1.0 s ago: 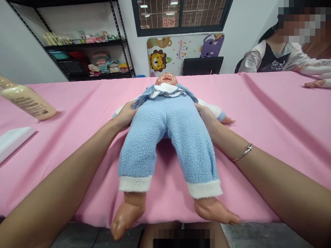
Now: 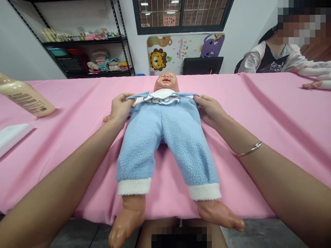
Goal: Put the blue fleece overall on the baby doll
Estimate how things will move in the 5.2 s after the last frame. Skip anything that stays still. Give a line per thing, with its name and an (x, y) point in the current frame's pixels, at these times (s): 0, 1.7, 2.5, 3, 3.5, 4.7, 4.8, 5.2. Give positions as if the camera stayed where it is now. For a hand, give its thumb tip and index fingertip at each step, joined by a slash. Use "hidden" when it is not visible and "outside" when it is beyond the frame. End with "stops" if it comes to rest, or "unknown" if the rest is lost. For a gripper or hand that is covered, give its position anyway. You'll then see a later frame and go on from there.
baby doll: (164, 99) (165, 100) (165, 104) (161, 102) (158, 101) (166, 101) stops
blue fleece overall: (164, 131) (162, 142) (171, 135) (167, 133) (165, 132) (164, 131) stops
right hand: (191, 99)/(194, 103) (120, 106)/(115, 105) (137, 80)/(135, 71) unknown

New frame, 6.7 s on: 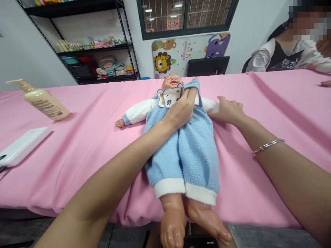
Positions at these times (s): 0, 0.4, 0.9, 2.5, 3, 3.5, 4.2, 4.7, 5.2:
baby doll: (172, 102) (172, 102) (170, 101) (167, 101) (164, 101) (177, 106) (178, 104) (174, 101) (172, 101)
left hand: (187, 102)/(197, 90) (189, 101)/(198, 90) (190, 99)/(197, 84) (191, 100)/(191, 77) (200, 104)/(204, 88) (191, 82)/(175, 66) (184, 94)/(187, 89) (163, 105)/(159, 109) (155, 101)/(154, 105)
right hand: (206, 113)/(218, 98) (233, 93)/(235, 83) (207, 98)/(219, 67) unknown

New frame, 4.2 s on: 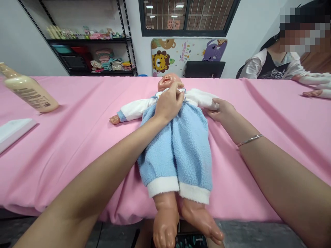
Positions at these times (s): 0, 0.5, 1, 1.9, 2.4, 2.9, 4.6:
baby doll: (175, 103) (171, 101) (169, 100) (173, 102) (172, 97) stops
blue fleece overall: (176, 138) (174, 136) (172, 134) (179, 137) (174, 124) (175, 125) (176, 127)
left hand: (182, 94)/(184, 89) (160, 103)/(156, 108) (152, 98)/(151, 103) (159, 118)/(157, 122) (160, 115)/(158, 109) (160, 111)/(158, 109) (159, 118)/(159, 110)

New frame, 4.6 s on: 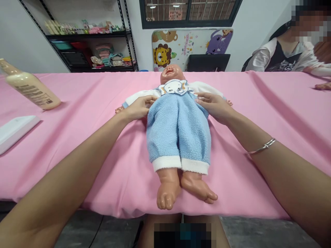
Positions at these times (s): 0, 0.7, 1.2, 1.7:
left hand: (161, 113)/(161, 106) (168, 103)/(167, 104) (163, 102)/(156, 114) (149, 112)/(157, 107)

